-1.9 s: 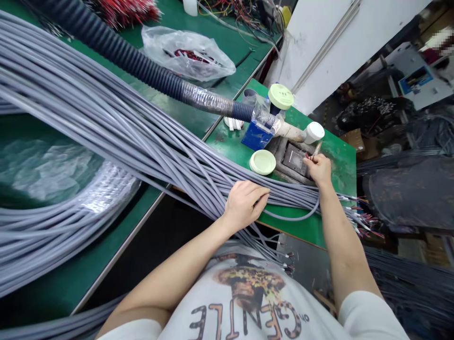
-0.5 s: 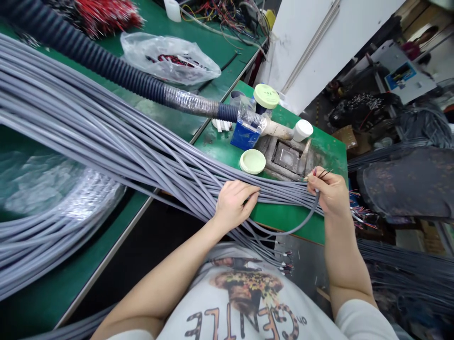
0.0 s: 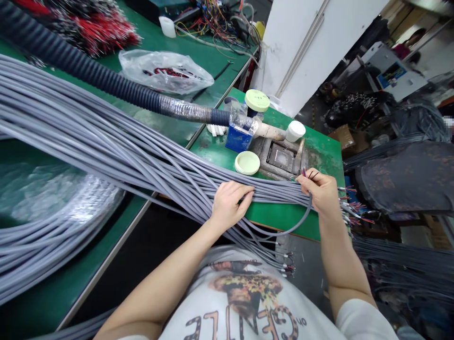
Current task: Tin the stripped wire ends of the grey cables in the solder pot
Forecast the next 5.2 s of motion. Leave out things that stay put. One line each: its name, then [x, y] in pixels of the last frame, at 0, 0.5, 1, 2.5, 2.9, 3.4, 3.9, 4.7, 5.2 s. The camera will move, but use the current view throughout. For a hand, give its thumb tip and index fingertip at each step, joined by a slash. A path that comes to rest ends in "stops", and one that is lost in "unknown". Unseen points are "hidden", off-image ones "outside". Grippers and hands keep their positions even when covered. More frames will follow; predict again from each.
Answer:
grey cable with stripped wire ends: [299, 223] [299, 224] [296, 226] [279, 213] [278, 213] [296, 206] [296, 206] [300, 208] [286, 234]
left hand: [251, 194]/[254, 192] [251, 195]/[254, 191] [259, 195]/[261, 192] [242, 198]/[247, 190] [242, 198]/[247, 192] [242, 199]/[247, 194] [242, 199]/[247, 194] [242, 199]/[247, 194] [279, 198]/[283, 198]
right hand: [298, 177]/[303, 186] [295, 178]/[302, 189] [289, 179]/[294, 189] [250, 161]/[254, 163] [251, 160]/[256, 163] [288, 158]/[292, 161] [286, 160]/[290, 162] [288, 158]/[294, 163] [263, 195]/[263, 167]

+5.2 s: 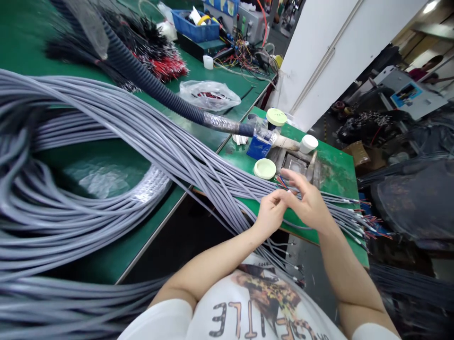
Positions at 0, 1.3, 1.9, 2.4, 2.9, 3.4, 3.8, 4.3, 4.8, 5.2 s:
grey cable with stripped wire ends: [302, 228] [293, 237] [334, 281] hidden hidden hidden hidden hidden hidden hidden
grey cable with stripped wire ends: hidden hidden hidden hidden [317, 229] [293, 230] [295, 225] [294, 223] [290, 223] [306, 248]
left hand: [295, 196]/[298, 198] [286, 208]/[289, 214] [295, 209]/[297, 205] [303, 209]/[302, 206] [299, 237]/[298, 229] [289, 216]/[285, 223] [285, 207]/[283, 207] [284, 207]/[281, 208] [283, 204]/[281, 202] [288, 216]/[287, 216]
right hand: [282, 191]/[282, 169] [291, 244]/[287, 254] [374, 277]/[353, 273] [302, 259]/[292, 256] [318, 237]/[308, 230] [292, 237]/[283, 232] [297, 228]/[287, 231] [296, 226]/[286, 228] [289, 228]/[281, 228] [294, 219]/[283, 211]

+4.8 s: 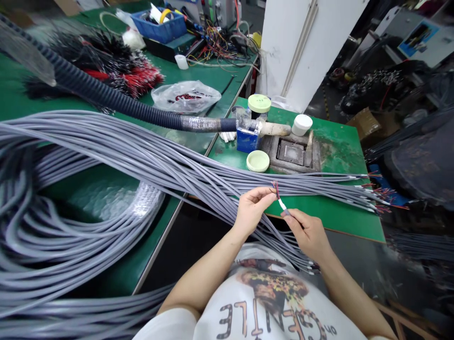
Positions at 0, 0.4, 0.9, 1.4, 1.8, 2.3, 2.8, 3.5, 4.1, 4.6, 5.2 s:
grey cable with stripped wire ends: [287, 213] [305, 237] [305, 244] [306, 235] [310, 211] [310, 207] [320, 199] [320, 198] [322, 209] [315, 234] [314, 231]
left hand: [276, 195]/[275, 193] [283, 207]/[282, 207] [279, 201]/[276, 201] [263, 191]/[263, 186] [262, 196]/[266, 192] [262, 197]/[266, 193] [260, 197]/[264, 192] [260, 198]/[265, 193] [260, 198]/[265, 193] [285, 192]/[284, 183] [275, 189]/[278, 191]
right hand: [287, 218]/[281, 220] [289, 209]/[279, 202] [281, 196]/[281, 198] [271, 182]/[274, 183] [265, 157]/[268, 160] [271, 153]/[272, 156] [300, 148]/[302, 152] [300, 150]/[301, 154] [300, 151]/[304, 155] [289, 181]/[293, 187] [354, 176]/[343, 197]

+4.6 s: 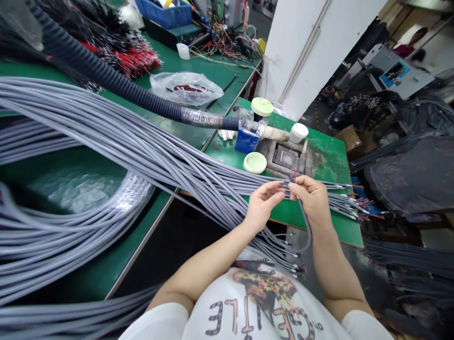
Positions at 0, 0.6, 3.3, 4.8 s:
grey cable with stripped wire ends: [309, 236] [309, 233] [283, 222] [290, 258]
left hand: [283, 195]/[282, 186] [275, 191]/[276, 193] [249, 183]/[250, 185] [295, 228]/[296, 230]
right hand: [289, 184]/[291, 190] [347, 185]/[336, 203] [275, 241]/[274, 245] [288, 202]/[292, 212]

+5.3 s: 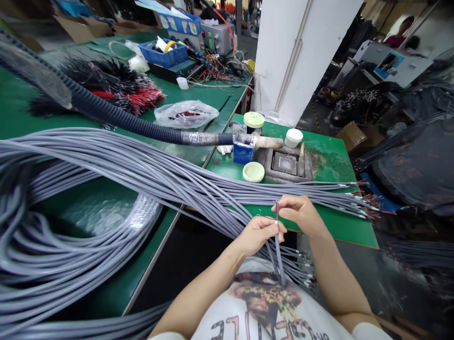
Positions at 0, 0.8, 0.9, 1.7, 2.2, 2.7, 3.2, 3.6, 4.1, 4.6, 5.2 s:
grey cable with stripped wire ends: [279, 259] [274, 255] [275, 254] [279, 249] [276, 242] [321, 201] [300, 178] [295, 177] [315, 163] [315, 162] [323, 169]
left hand: [279, 227]/[285, 234] [268, 218]/[275, 217] [265, 214]/[271, 214] [269, 215]/[272, 218] [257, 204]/[262, 203] [245, 199]/[248, 192] stops
right hand: [279, 211]/[278, 214] [271, 202]/[272, 209] [273, 201]/[273, 208] [261, 196]/[264, 200] [273, 214]/[261, 208] [284, 161]/[278, 161] [263, 152]/[263, 155] [258, 153]/[258, 156] [289, 143]/[289, 145] [296, 145]/[296, 147] [300, 147]/[297, 150]

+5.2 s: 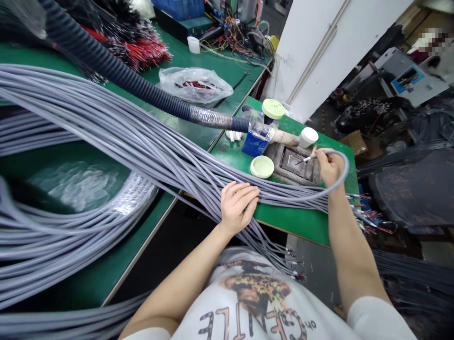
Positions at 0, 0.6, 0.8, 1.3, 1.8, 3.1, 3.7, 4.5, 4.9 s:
grey cable with stripped wire ends: [340, 180] [312, 266] [307, 271] [304, 257] [303, 250] [317, 263] [314, 265] [323, 220] [319, 213]
left hand: [255, 200]/[259, 193] [283, 211]/[290, 216] [290, 218]/[290, 220] [294, 221]/[285, 225] [293, 221]/[286, 222] [292, 212]/[288, 213] [288, 211]/[285, 215] [279, 205]/[282, 205] [277, 204]/[280, 205]
right hand: [320, 152]/[315, 154] [299, 254]/[303, 247] [299, 254]/[300, 251] [297, 249]/[295, 244] [300, 242]/[297, 238] [293, 213]/[295, 221] [290, 211]/[292, 214] [306, 168]/[311, 169] [300, 166]/[305, 166]

